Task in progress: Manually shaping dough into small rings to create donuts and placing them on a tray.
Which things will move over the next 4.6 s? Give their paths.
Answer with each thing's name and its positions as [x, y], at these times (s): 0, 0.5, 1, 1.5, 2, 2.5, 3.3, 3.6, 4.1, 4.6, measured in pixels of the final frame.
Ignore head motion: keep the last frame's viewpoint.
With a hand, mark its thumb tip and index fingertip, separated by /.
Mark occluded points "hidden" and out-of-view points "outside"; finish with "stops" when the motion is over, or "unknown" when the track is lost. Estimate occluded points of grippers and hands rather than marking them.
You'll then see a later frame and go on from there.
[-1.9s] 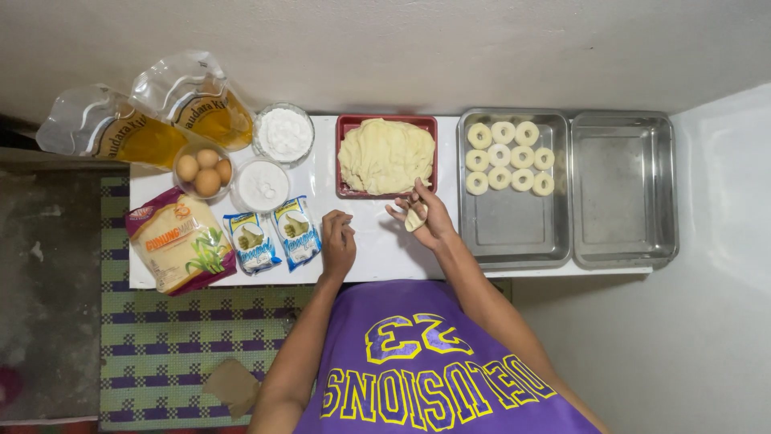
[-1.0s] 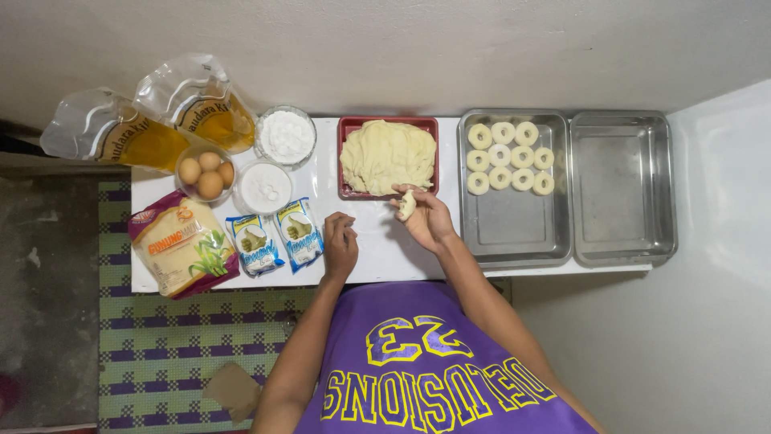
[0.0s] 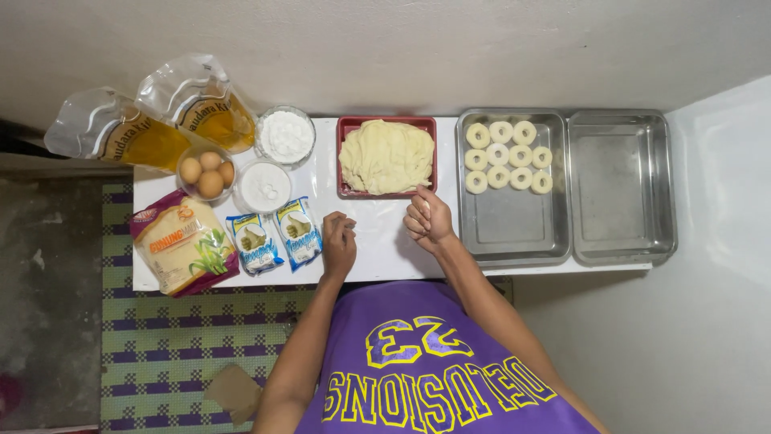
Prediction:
small piece of dough: [420, 215] [405, 209] [420, 217] [396, 201] [372, 210] [347, 214] hidden hidden [393, 209] [386, 212]
left hand: [344, 229]/[352, 224] [345, 230]/[353, 226] [346, 231]/[353, 227] [357, 219]/[364, 213] [357, 185]/[375, 189] [340, 183]/[348, 207] [405, 218]/[415, 189] [410, 212]/[418, 189] [381, 181]/[406, 191] [390, 186]/[388, 200]
right hand: [421, 184]/[433, 213] [416, 188]/[398, 188] [427, 179]/[429, 209] [413, 188]/[395, 182] [367, 234]/[362, 204] [417, 190]/[424, 180] [428, 196]/[431, 188] [436, 203]/[440, 198] [414, 215]/[414, 205] [397, 239]/[383, 215]

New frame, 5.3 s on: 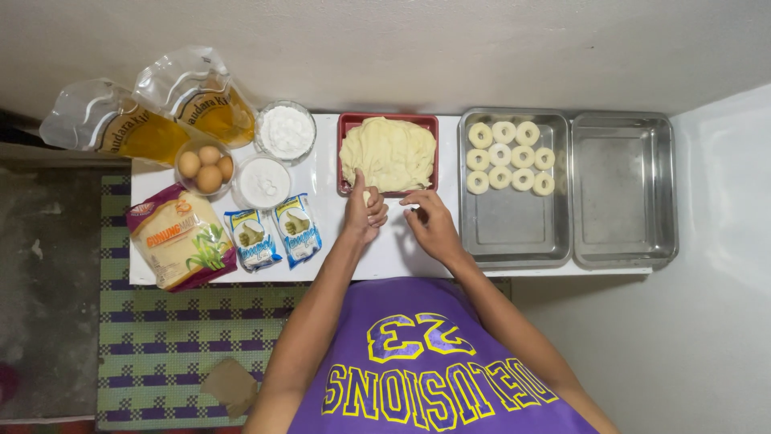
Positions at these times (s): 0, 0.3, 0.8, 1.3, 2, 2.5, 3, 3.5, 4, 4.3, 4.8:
small piece of dough: [367, 199] [392, 209] [408, 207] [425, 206] [414, 209] [421, 203] [412, 203] [419, 209] [418, 199] [417, 204] [392, 198]
left hand: [357, 169]/[367, 202] [386, 180]/[399, 196] [409, 201]/[399, 166] [369, 193]/[369, 174] [369, 195]/[368, 180] [370, 195]/[373, 186] [369, 195]/[373, 187] [370, 196]/[374, 188] [370, 196]/[374, 189] [369, 196]/[374, 190] [391, 197]/[392, 178]
right hand: [405, 212]/[402, 203] [411, 183]/[398, 182] [401, 185]/[384, 188] [427, 172]/[427, 203] [421, 175]/[410, 192] [422, 173]/[419, 199] [414, 178]/[404, 185] [421, 173]/[422, 202] [418, 177]/[401, 184] [421, 174]/[415, 196] [423, 175]/[385, 187]

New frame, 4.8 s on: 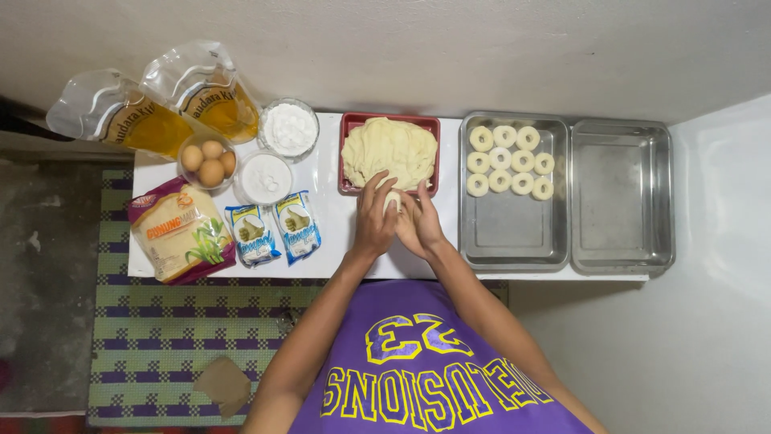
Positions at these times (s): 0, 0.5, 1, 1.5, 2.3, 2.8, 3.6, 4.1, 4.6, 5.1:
small piece of dough: [393, 201] [362, 206] [366, 205] [394, 216] [386, 219] [380, 222] [390, 228] [377, 228] [379, 226] [366, 240]
left hand: [393, 200]/[394, 182] [359, 176]/[366, 194] [355, 177]/[370, 182] [391, 198]/[389, 165] [386, 199]/[380, 165] [367, 189]/[368, 156] [381, 208]/[394, 189] [360, 208]/[375, 205] [314, 215]/[330, 212] [309, 215]/[324, 213]
right hand: [425, 179]/[386, 191] [420, 184]/[385, 190] [413, 190]/[394, 190] [405, 190]/[384, 191] [406, 200]/[383, 189] [392, 219]/[380, 192] [400, 221]/[390, 178] [369, 238]/[372, 214] [379, 232]/[384, 221] [379, 263]/[365, 255]

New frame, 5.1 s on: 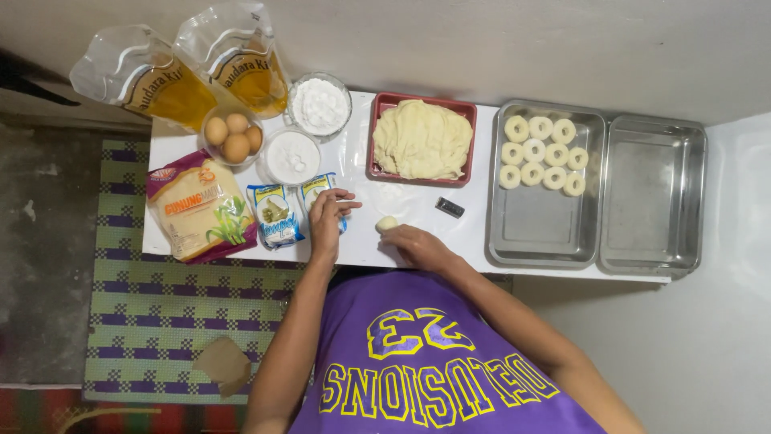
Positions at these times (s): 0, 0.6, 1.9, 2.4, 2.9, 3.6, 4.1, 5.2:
small piece of dough: [387, 224] [377, 218] hidden [367, 208] [366, 209] [363, 210] [361, 209] [383, 212]
small black rectangular tool: [449, 207] [449, 207] [449, 207] [449, 207] [449, 207] [449, 207] [449, 207] [469, 189]
left hand: [330, 195]/[346, 193] [387, 225]/[377, 195] [381, 221]/[384, 208] [376, 215]/[373, 200] [374, 212]/[368, 200] [371, 213]/[365, 201] [369, 212]/[365, 200] [392, 214]/[388, 204]
right hand: [398, 248]/[384, 239] [382, 195]/[382, 184] [323, 112]/[318, 107] [393, 180]/[390, 175] [410, 236]/[402, 210] [389, 242]/[385, 215] [392, 243]/[396, 211] [467, 200]/[472, 184]

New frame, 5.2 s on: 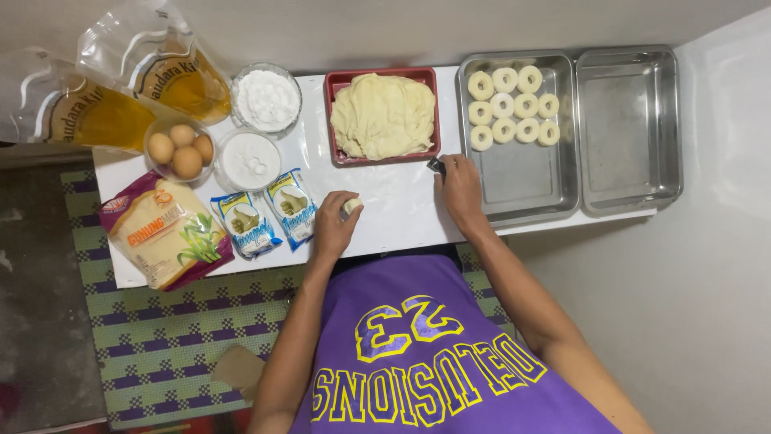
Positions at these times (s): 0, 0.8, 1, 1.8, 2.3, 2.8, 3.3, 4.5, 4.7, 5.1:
small piece of dough: [352, 206] [333, 199] [334, 197] [374, 198] [383, 193] [391, 188] [399, 186] [364, 199] [362, 197] [380, 194]
small black rectangular tool: [437, 166] [453, 157] stops
left hand: [361, 207]/[355, 197] [341, 199]/[335, 191] [343, 198]/[337, 190] [381, 205]/[374, 190] [333, 197]/[337, 188] [343, 197]/[351, 193] [354, 191]/[363, 187] [362, 161]/[363, 191] [363, 159]/[360, 191] [394, 178]/[396, 157]
right hand: [438, 177]/[440, 161] [383, 215]/[409, 173] [401, 228]/[426, 190] [418, 197]/[415, 188] [374, 205]/[367, 182] [391, 174]/[388, 181] [384, 174]/[388, 189] [387, 179]/[393, 185] [383, 180]/[391, 190] [397, 163]/[371, 166]

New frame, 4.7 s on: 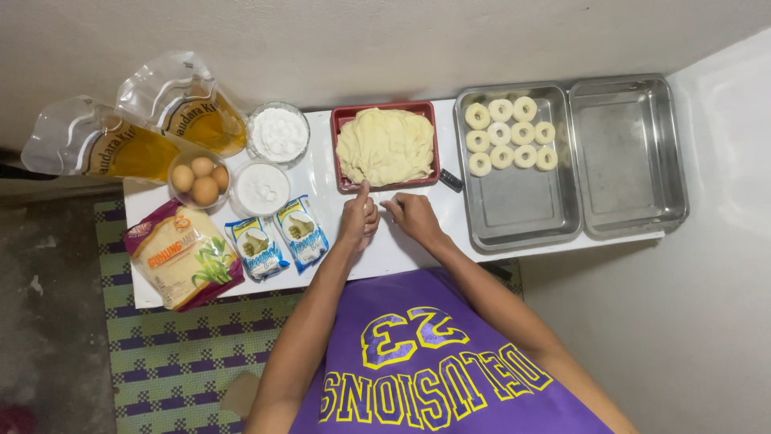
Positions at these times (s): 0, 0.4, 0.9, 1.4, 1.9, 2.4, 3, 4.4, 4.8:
small piece of dough: [365, 217] [382, 215] [401, 212] [406, 213] [399, 211] [407, 212] [407, 214] [388, 205] [374, 197]
left hand: [366, 182]/[363, 212] [394, 199]/[396, 180] [377, 196]/[384, 185] [345, 194]/[369, 188] [339, 194]/[364, 194] [336, 195]/[358, 196] [340, 198]/[359, 198] [401, 194]/[395, 193] [356, 172]/[372, 176]
right hand: [385, 201]/[393, 211] [398, 186]/[373, 189] [397, 186]/[405, 210] [404, 179]/[400, 198] [398, 186]/[385, 194] [399, 181]/[412, 204] [401, 180]/[408, 206] [415, 179]/[376, 190] [399, 188]/[377, 188]

